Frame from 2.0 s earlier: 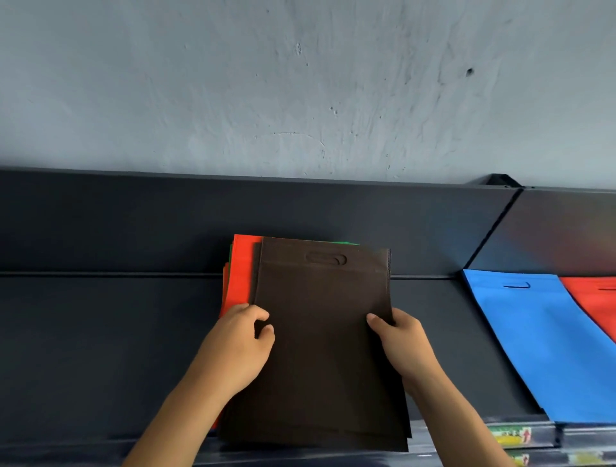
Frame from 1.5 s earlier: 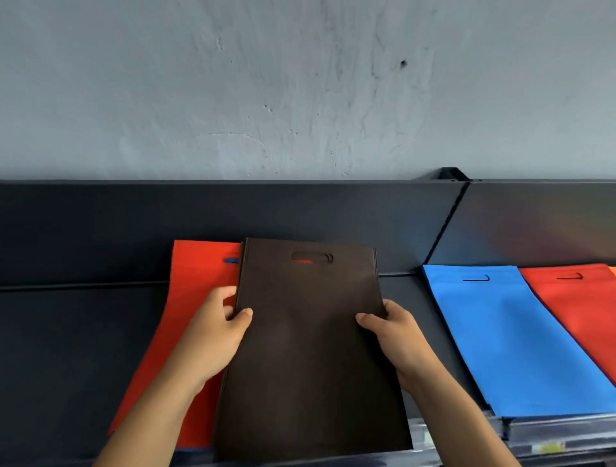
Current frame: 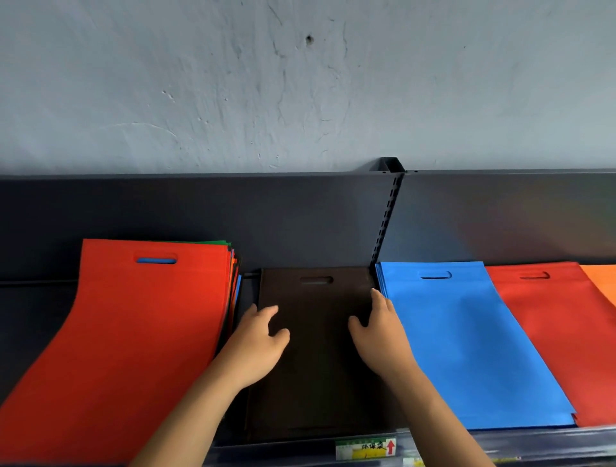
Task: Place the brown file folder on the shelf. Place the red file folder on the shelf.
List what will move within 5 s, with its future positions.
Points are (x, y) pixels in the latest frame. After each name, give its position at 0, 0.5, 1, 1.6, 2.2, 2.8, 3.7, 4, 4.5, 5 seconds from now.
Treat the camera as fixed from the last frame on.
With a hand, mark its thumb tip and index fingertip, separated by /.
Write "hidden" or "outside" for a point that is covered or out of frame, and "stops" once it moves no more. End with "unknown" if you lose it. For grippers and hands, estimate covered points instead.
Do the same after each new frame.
red file folders: (130, 342) (130, 342) (130, 342) (152, 356) (154, 366) (153, 379) outside outside outside outside
left hand: (286, 327)/(277, 301) (159, 309)/(169, 291) (87, 344)/(89, 320) (107, 345)/(112, 313) (100, 328)/(104, 301) (126, 325)/(137, 317) (474, 426)/(490, 422) outside outside (589, 319)/(572, 318)
right hand: (354, 316)/(372, 290) (268, 311)/(278, 295) (194, 329)/(217, 336) (222, 342)/(224, 352) (229, 356)/(229, 350) (230, 352)/(239, 338) outside outside outside outside

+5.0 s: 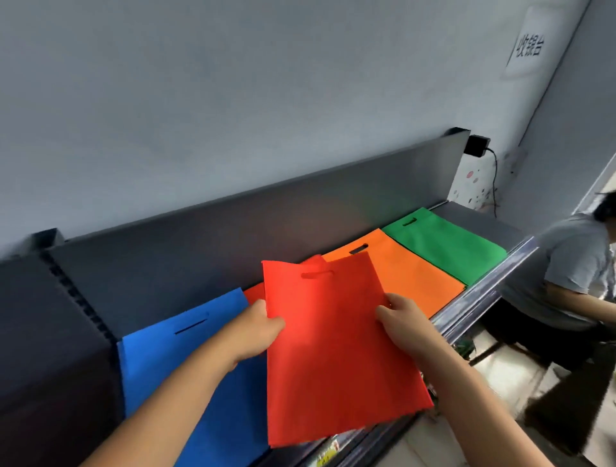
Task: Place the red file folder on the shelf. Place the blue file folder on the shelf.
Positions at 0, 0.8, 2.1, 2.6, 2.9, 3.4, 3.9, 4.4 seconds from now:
red file folders: (335, 342) (321, 324) hidden hidden hidden hidden (323, 314) (323, 314)
right hand: (381, 312)/(369, 315) (350, 290)/(356, 290) outside outside outside outside outside outside

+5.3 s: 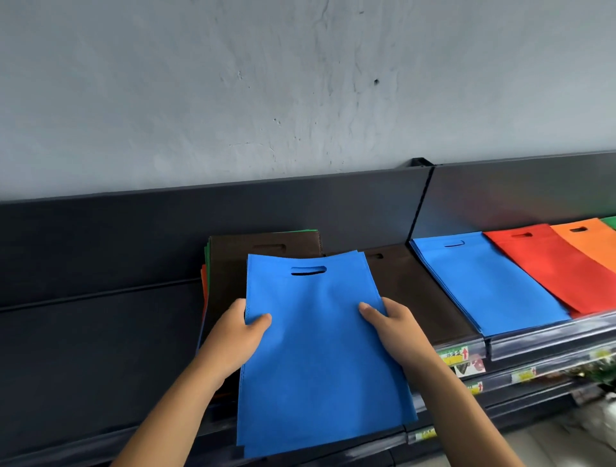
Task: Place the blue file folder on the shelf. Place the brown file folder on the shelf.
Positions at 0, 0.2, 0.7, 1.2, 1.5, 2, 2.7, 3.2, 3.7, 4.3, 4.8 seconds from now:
blue file folders: (318, 347) (334, 337) (430, 301) (486, 290) (481, 287) stops
brown file folders: (229, 279) (229, 279) (229, 279) (229, 279) (229, 279) (229, 279) (229, 279) (229, 279) (301, 320) (311, 321) (305, 326)
left hand: (270, 315)/(269, 313) (288, 307)/(290, 296) (392, 276)/(385, 258) (464, 277)/(447, 258) (465, 272)/(442, 260) (465, 267)/(443, 255) (324, 286)/(314, 274) (260, 307)/(235, 291) (270, 300)/(246, 282) (267, 292)/(248, 280) (259, 282)/(242, 280)
right hand: (362, 303)/(357, 312) (385, 297)/(377, 305) (480, 278)/(483, 279) (524, 269)/(515, 259) (516, 268)/(510, 260) (508, 268)/(508, 260) (387, 280)/(379, 273) (328, 297)/(333, 289) (336, 296)/(343, 303) (340, 300)/(338, 305) (342, 306)/(339, 302)

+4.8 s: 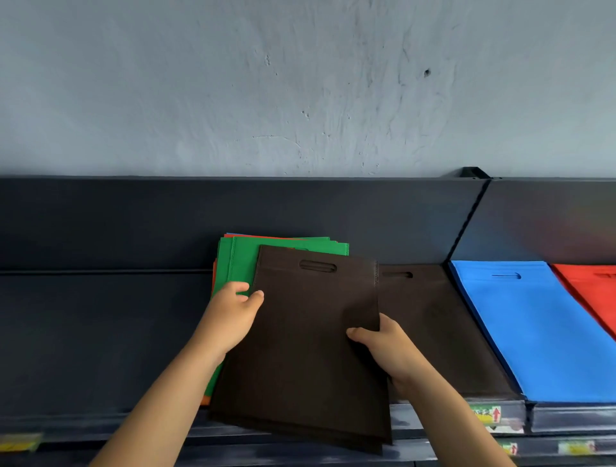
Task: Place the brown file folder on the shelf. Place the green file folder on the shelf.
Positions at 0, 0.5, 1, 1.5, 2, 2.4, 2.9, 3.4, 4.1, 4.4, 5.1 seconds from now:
brown file folders: (308, 342) (328, 340) (336, 326) (435, 332) (430, 329) stops
green file folders: (236, 265) (236, 265) (236, 265) (236, 265) (236, 265) (236, 265) (295, 320) (304, 323) (316, 328) (357, 320) outside
left hand: (260, 289)/(247, 282) (278, 284)/(270, 301) (284, 275)/(287, 269) (387, 300)/(360, 268) (394, 294)/(366, 267) (326, 284)/(331, 267) (253, 328)/(235, 306) (249, 326)/(240, 300) (268, 302)/(270, 288) (314, 282)/(317, 284) outside
right hand: (349, 331)/(347, 324) (374, 316)/(377, 314) (380, 302)/(380, 297) (469, 321)/(472, 313) (453, 310)/(465, 311) (406, 296)/(409, 281) (332, 309)/(336, 313) (340, 321)/(340, 323) (362, 324)/(356, 308) (421, 324)/(415, 305) outside

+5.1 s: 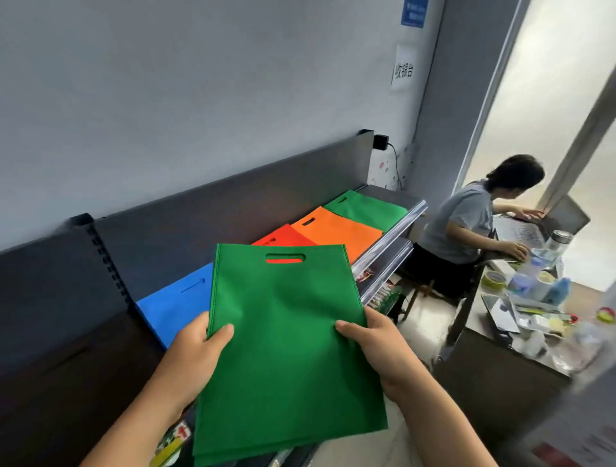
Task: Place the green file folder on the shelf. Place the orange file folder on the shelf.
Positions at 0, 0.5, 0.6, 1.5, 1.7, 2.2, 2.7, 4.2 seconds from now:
green file folders: (286, 347) (421, 289) (422, 284) (378, 215) (375, 211) (379, 205) (375, 202) hidden
left hand: (236, 318)/(241, 319) (362, 279)/(370, 277) (364, 275)/(373, 272) (343, 211)/(348, 208) (341, 210)/(345, 207) (353, 214)/(350, 211) (356, 213)/(340, 214) (166, 375)/(148, 378)
right hand: (340, 328)/(334, 316) (457, 291)/(451, 280) (459, 287)/(453, 278) (411, 218)/(405, 215) (407, 213)/(402, 211) (394, 199)/(391, 196) (382, 194)/(374, 191) (211, 301)/(209, 306)

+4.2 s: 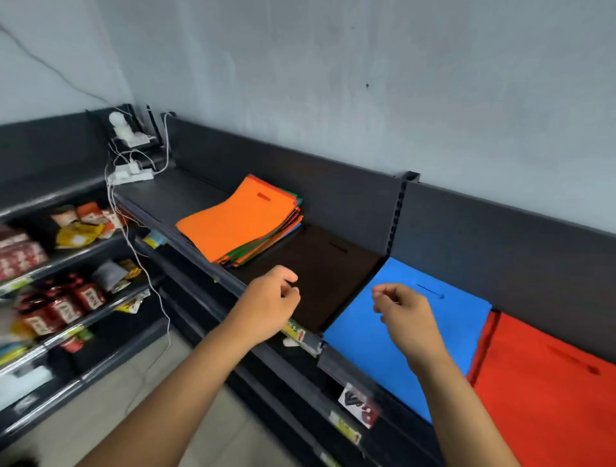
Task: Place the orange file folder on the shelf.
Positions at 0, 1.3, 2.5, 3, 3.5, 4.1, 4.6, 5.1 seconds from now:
orange file folders: (241, 220) (241, 220) (223, 231) (214, 228) (215, 233) (218, 219) (237, 239) (317, 358)
left hand: (296, 287)/(295, 278) (216, 211)/(210, 193) (208, 213)/(222, 202) (208, 204)/(220, 196) (211, 207)/(213, 211) (214, 186)/(216, 198) (236, 199)/(237, 207) (325, 283)/(325, 297)
right hand: (379, 297)/(371, 296) (272, 220)/(279, 225) (251, 231)/(255, 238) (242, 227)/(245, 232) (244, 221)/(247, 239) (249, 220)/(248, 226) (270, 247)/(266, 263) (367, 419)/(362, 433)

